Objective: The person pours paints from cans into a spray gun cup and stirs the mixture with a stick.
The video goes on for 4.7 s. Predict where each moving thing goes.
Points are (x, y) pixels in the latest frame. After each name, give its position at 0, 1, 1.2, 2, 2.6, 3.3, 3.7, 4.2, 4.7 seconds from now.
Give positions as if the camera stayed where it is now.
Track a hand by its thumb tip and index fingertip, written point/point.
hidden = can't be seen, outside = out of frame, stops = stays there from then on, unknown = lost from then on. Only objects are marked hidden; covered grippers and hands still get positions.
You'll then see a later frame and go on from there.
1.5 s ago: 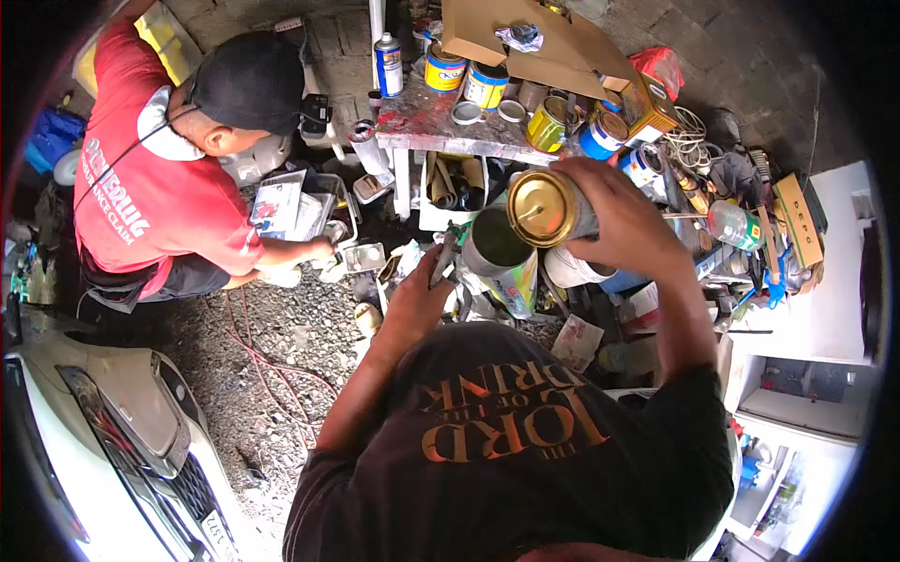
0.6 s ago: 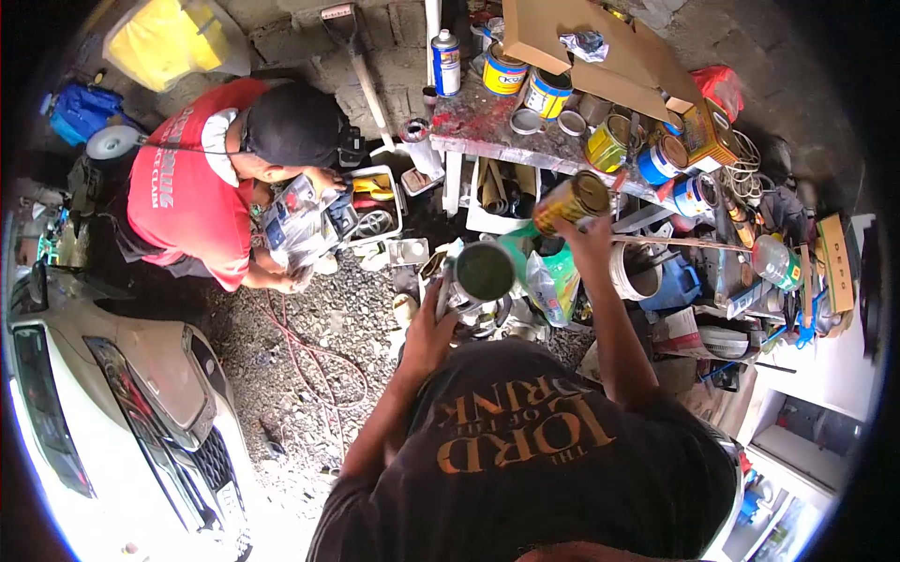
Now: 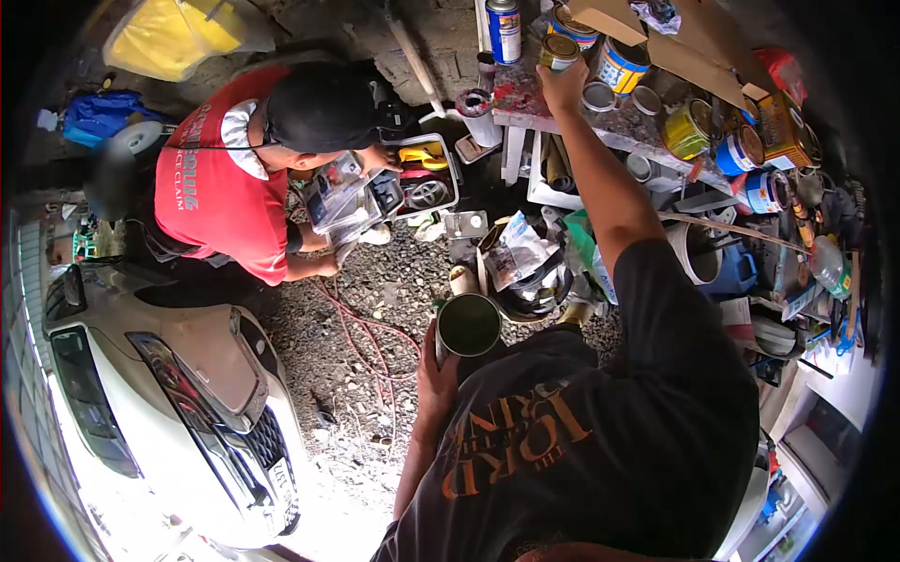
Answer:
spray gun with metal cup: (465, 327) (561, 308) (577, 301) (576, 288) stops
thin metal stirring stick: hidden hidden (744, 142) (658, 334) (655, 335) (649, 361) (658, 333) (658, 342) (647, 348)
left hand: (457, 347)/(434, 322) (535, 342)/(521, 307) (550, 334)/(533, 296) (543, 314)/(530, 278) (539, 315)/(522, 275) (539, 314)/(524, 274) (542, 315)/(529, 273) (540, 312)/(523, 271) (535, 311)/(523, 270)
right hand: (536, 65)/(575, 53) (722, 145)/(713, 149) (739, 191)/(733, 193) (663, 345)/(670, 333) (657, 354)/(663, 335) (647, 373)/(649, 355) (658, 355)/(661, 339) (655, 355)/(659, 340) (648, 358)/(650, 346)

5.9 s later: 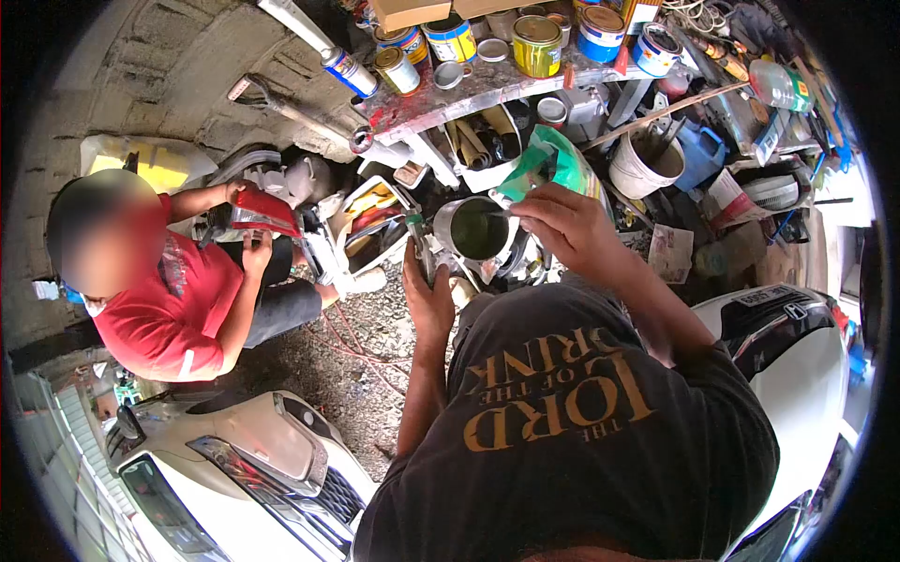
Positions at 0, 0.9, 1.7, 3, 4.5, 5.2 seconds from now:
spray gun with metal cup: (464, 230) (469, 229) (467, 231) (464, 227) (440, 160) (456, 75)
thin metal stirring stick: (501, 214) (504, 226) (505, 243) (507, 215) hidden hidden
round grey spray cup lid: (449, 74) (449, 74) (449, 74) (449, 74) (465, 64) (616, 142)
left hand: (442, 268)/(411, 240) (442, 266)/(407, 238) (443, 266)/(407, 239) (438, 261)/(412, 233) (412, 185)/(404, 169) (429, 86)/(421, 83)
right hand: (528, 222)/(517, 207) (527, 228)/(518, 215) (521, 252)/(511, 235) (523, 230)/(517, 212) (478, 81)/(480, 81) (625, 162)/(633, 164)

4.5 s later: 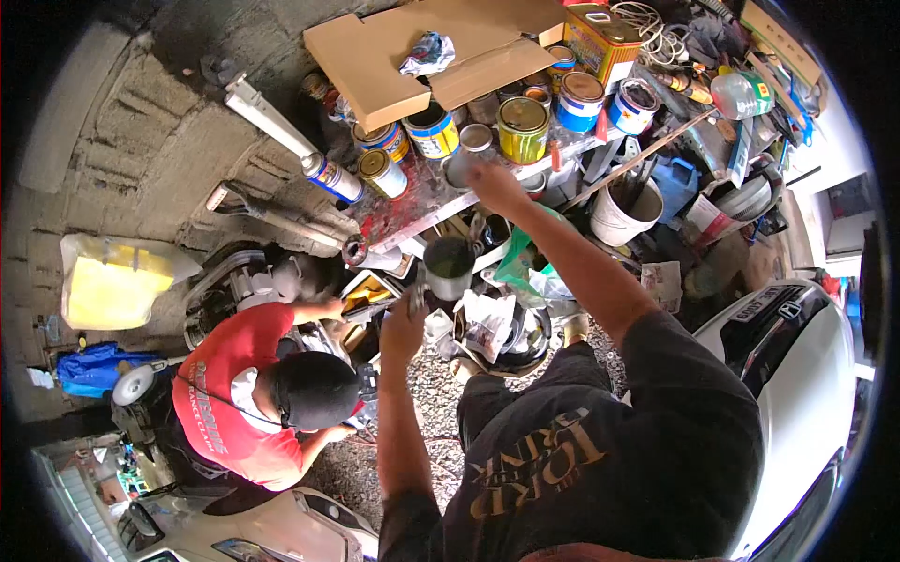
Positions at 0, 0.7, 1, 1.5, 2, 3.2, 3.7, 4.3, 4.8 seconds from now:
spray gun with metal cup: (443, 271) (438, 168) (434, 163) (431, 160) (447, 157) stops
round grey spray cup lid: (460, 169) (612, 236) (602, 220) (617, 216) (599, 199) hidden hidden hidden (516, 99)
left hand: (423, 308)/(411, 290) (418, 187)/(407, 182) (420, 180)/(404, 176) (424, 186)/(408, 176) (448, 217)/(424, 196) (533, 448)/(535, 445) (544, 432)/(544, 433) (486, 419)/(482, 417) (482, 395)/(480, 393)
right hand: (473, 183)/(473, 182) (625, 247)/(632, 246) (619, 231)/(622, 219) (643, 230)/(641, 219) (630, 208)/(624, 201) (529, 302)/(528, 301) (459, 346)/(451, 343) (620, 310)/(621, 312) (613, 355)/(616, 354)

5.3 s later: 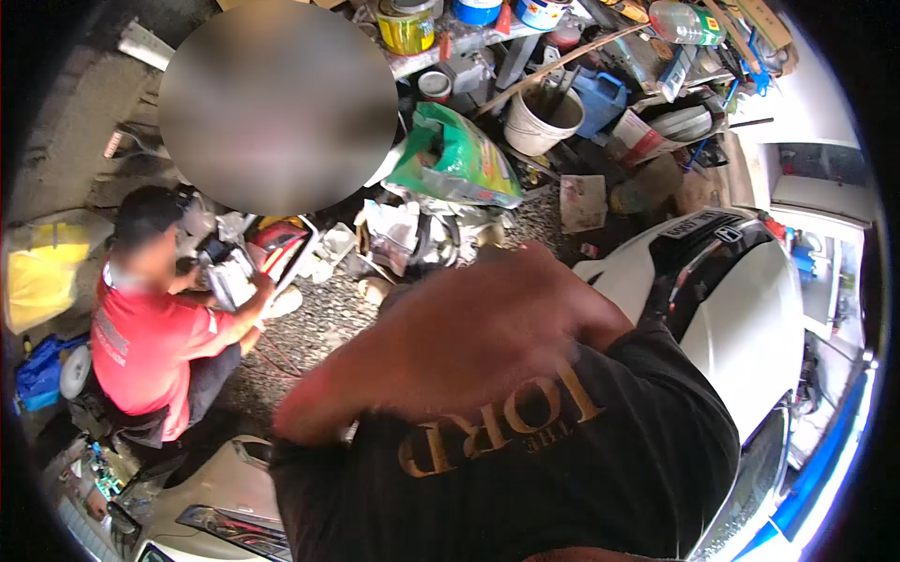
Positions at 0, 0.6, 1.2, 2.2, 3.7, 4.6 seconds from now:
left hand: (556, 351)/(582, 327) (551, 536)/(595, 509) (375, 314)/(373, 313) (375, 313)/(371, 310) (397, 92)/(393, 84) (410, 98)/(398, 75)
right hand: (514, 254)/(519, 253) (513, 248)/(517, 247) (517, 248)/(518, 250) (516, 246)/(517, 248) (507, 246)/(522, 234) (503, 245)/(519, 232)

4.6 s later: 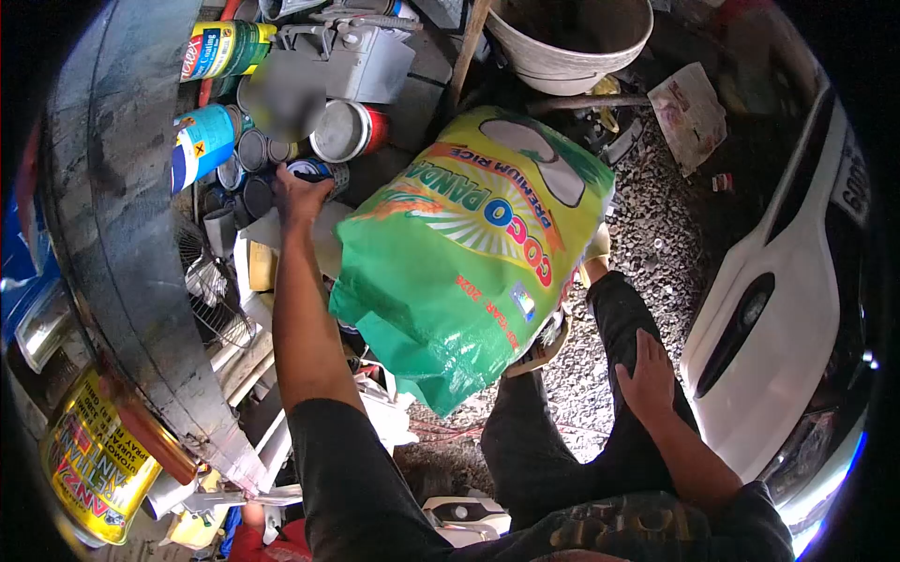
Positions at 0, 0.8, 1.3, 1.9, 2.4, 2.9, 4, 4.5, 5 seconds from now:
blue and white can of black paint: (318, 177) outside outside hidden outside outside outside (225, 559) outside
black-stained paint can lid: (302, 173) outside outside outside outside outside outside (215, 557) outside
left hand: (329, 181)/(281, 165) outside outside unknown
right hand: (623, 370)/(644, 330) (569, 504)/(593, 469) outside unknown

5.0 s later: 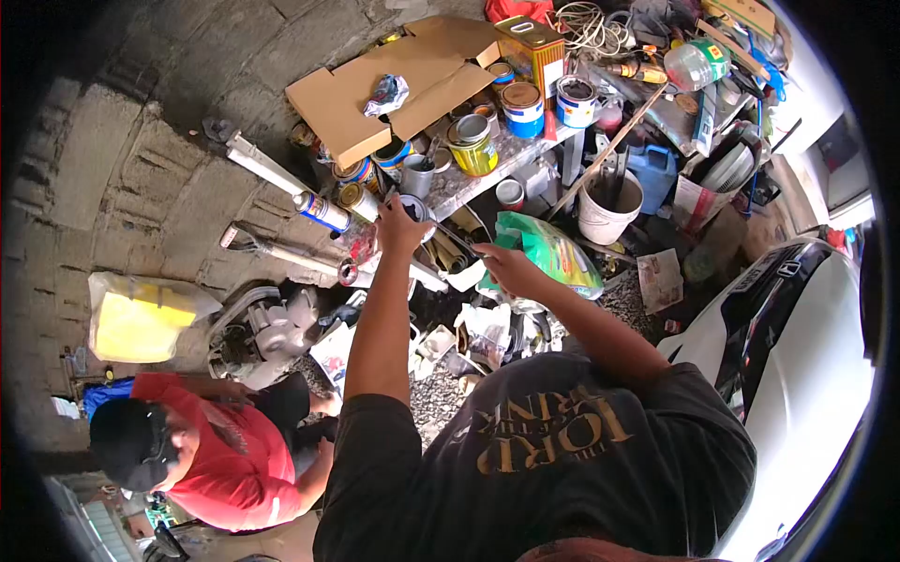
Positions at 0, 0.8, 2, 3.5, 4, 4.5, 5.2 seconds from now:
blue and white can of black paint: (413, 216) (415, 215) (449, 273) (461, 347) (453, 322) (440, 324) (445, 327)
black-stained paint can lid: (408, 211) (408, 209) (431, 273) (446, 355) (444, 325) (429, 323) (404, 316)
left hand: (430, 225)/(391, 191) (426, 222)/(393, 188) (454, 291)/(419, 249) (466, 365)/(437, 338) (465, 338)/(435, 300) (450, 347)/(419, 287) (407, 342)/(410, 289)
right hand: (485, 262)/(477, 250) (487, 249)/(469, 230) (508, 163)/(510, 146) (512, 192)/(520, 190) (471, 347)/(460, 296) (452, 356)/(424, 289) (463, 367)/(440, 289)

